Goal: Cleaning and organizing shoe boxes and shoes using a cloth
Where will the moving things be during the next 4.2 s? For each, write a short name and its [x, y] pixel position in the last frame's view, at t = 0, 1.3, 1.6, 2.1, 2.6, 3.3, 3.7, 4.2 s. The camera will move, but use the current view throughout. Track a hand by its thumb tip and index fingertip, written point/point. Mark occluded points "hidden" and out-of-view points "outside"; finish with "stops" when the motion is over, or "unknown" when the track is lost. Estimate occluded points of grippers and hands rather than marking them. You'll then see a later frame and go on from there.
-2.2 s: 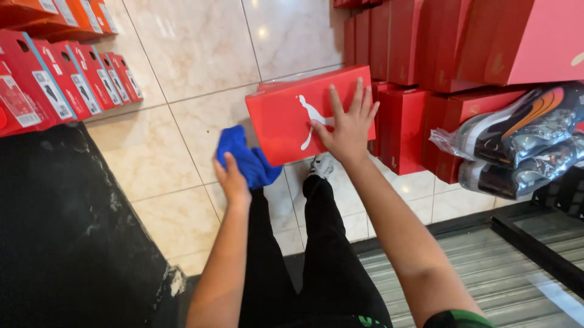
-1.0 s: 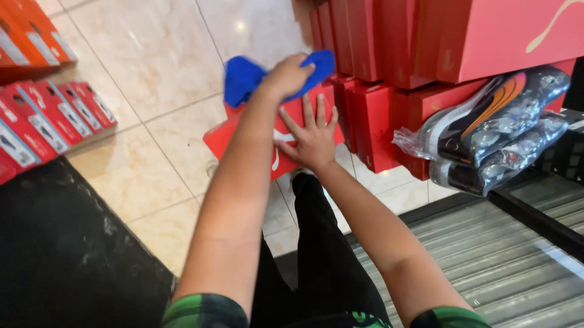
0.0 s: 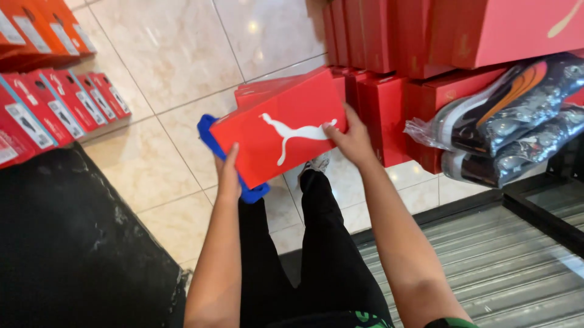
blue cloth: [224, 157] [449, 11] [417, 42] [303, 137] [304, 99] [260, 104] [322, 103] [286, 103]
red Puma shoe box: [279, 128] [512, 16] outside stops
red Puma shoe box: [258, 90] [258, 90] [258, 90] [258, 90] [292, 116] [308, 118] [297, 120] [290, 117]
left hand: [239, 141]/[220, 137] outside [415, 35]/[407, 19] [302, 139]/[307, 118] [252, 109]/[236, 104] [269, 117]/[244, 107] [260, 109]/[242, 110] [258, 111]/[239, 111]
right hand: [322, 126]/[337, 100] outside [518, 133]/outside [302, 161]/[312, 128] [291, 111]/[303, 83] [238, 83]/[248, 89] [321, 77]/[329, 79] [289, 119]/[288, 94]

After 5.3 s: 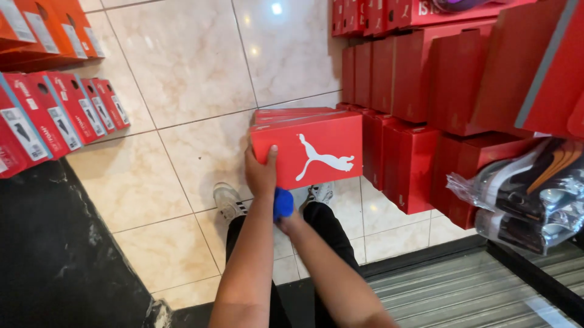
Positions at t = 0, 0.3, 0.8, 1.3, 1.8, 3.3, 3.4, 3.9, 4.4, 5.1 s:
blue cloth: [283, 203] [281, 239] [253, 165] [257, 195] [236, 200] [334, 210] [311, 224] [291, 172] [253, 186] [201, 229]
red Puma shoe box: [307, 150] [308, 151] [307, 146] [310, 149] [315, 172] [310, 174] [311, 176] [316, 176] [306, 147] [254, 189]
left hand: [275, 146]/[253, 144] [271, 211]/[269, 197] [248, 156]/[240, 143] [254, 184]/[251, 171] [223, 204]/[223, 179] [345, 227]/[356, 222] [315, 239]/[330, 228] [284, 161]/[287, 146] [246, 179]/[237, 152] [206, 209]/[201, 195]
right hand: [279, 197]/[273, 195] [278, 215]/[275, 209] [318, 144]/[360, 114] [325, 134]/[365, 112] [413, 197]/[396, 194] [377, 227]/[379, 209] [376, 227]/[377, 208] [392, 219]/[384, 201] [343, 138]/[362, 127] [295, 195]/[308, 164]

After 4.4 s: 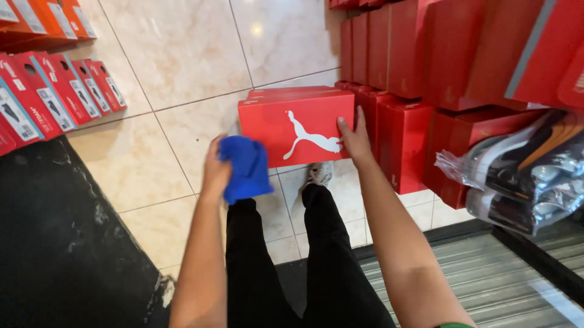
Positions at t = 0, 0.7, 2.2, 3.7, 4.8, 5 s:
blue cloth: [245, 168] [193, 209] [121, 165] [119, 166] [284, 137] [296, 121]
red Puma shoe box: [297, 128] [246, 170] [136, 137] [92, 143] [114, 141] [114, 141]
left hand: [237, 160]/[228, 133] [196, 189]/[193, 175] [108, 169]/[107, 161] [104, 171]/[94, 149] [262, 122]/[249, 100] [257, 122]/[244, 103]
right hand: [335, 118]/[356, 106] [284, 176]/[298, 145] [150, 140]/[164, 127] [138, 147]/[132, 134] [271, 135]/[274, 115] [286, 117]/[286, 100]

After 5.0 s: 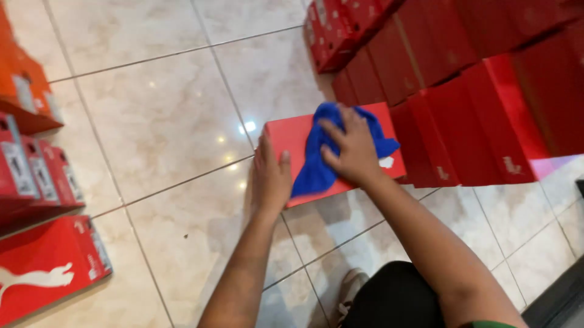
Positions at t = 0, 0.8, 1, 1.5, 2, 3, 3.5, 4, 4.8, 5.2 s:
blue cloth: [336, 148] [336, 113] [312, 131] [379, 121] [378, 198] [344, 151] [328, 111] [468, 134] [381, 229] [395, 220]
red Puma shoe box: [333, 153] [332, 162] [341, 158] [339, 159] [341, 156] [338, 157] [335, 160] [360, 176] [348, 194] [344, 195]
left hand: [286, 154]/[266, 131] [284, 155]/[264, 135] [287, 156]/[274, 135] [289, 152]/[271, 133] [291, 154]/[273, 134] [290, 158]/[270, 138] [288, 159]/[272, 138] [309, 217]/[306, 185] [324, 274]/[322, 282] [321, 274]/[319, 286]
right hand: [321, 147]/[318, 122] [325, 104]/[328, 102] [305, 146]/[298, 128] [387, 128]/[401, 119] [372, 205]/[387, 212] [358, 141]/[355, 121] [348, 106]/[349, 99] [556, 91]/[560, 65] [384, 242]/[372, 221] [399, 226]/[399, 207]

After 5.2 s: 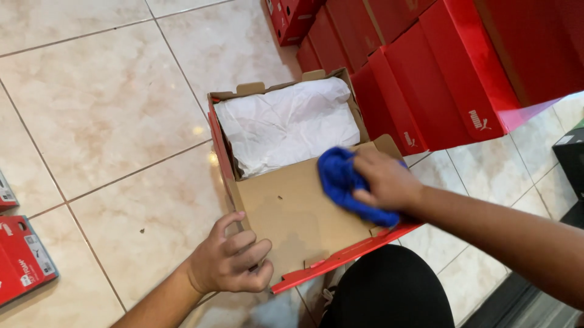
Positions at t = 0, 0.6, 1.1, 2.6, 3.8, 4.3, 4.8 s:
blue cloth: [351, 185] [506, 197] [336, 120] [129, 224] [50, 233] [258, 141] [307, 105]
red Puma shoe box: [292, 164] [291, 126] [281, 121] [6, 265] outside outside outside
left hand: [266, 253]/[261, 266] [249, 162]/[221, 118] [221, 106]/[189, 93] outside outside [157, 179]/[151, 156] [248, 143]/[217, 127]
right hand: [356, 191]/[355, 171] [462, 208]/[457, 168] [333, 102]/[347, 79] [93, 219]/[113, 201] [19, 251]/[43, 206] [262, 137]/[270, 94] [297, 91]/[302, 83]

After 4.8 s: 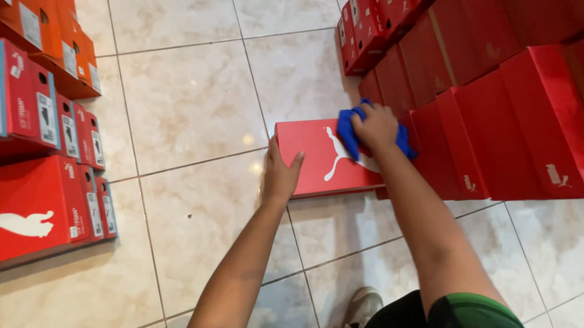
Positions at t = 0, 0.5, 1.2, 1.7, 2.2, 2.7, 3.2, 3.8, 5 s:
blue cloth: [360, 130] [323, 125] [382, 143] [380, 190] [317, 192] [322, 210] [303, 209] [351, 191] [258, 179]
left hand: [300, 153]/[276, 134] [298, 158]/[268, 140] [294, 156]/[270, 136] [297, 148]/[274, 129] [296, 147]/[273, 127] [297, 154]/[272, 133] [295, 155]/[270, 134] [297, 155]/[273, 130] [293, 180]/[271, 162]
right hand: [353, 116]/[359, 109] [300, 112]/[309, 114] [387, 127]/[383, 132] [388, 199]/[393, 187] [339, 190]/[332, 180] [339, 212]/[333, 211] [313, 211]/[303, 209] [365, 195]/[354, 193] [315, 153]/[321, 124]

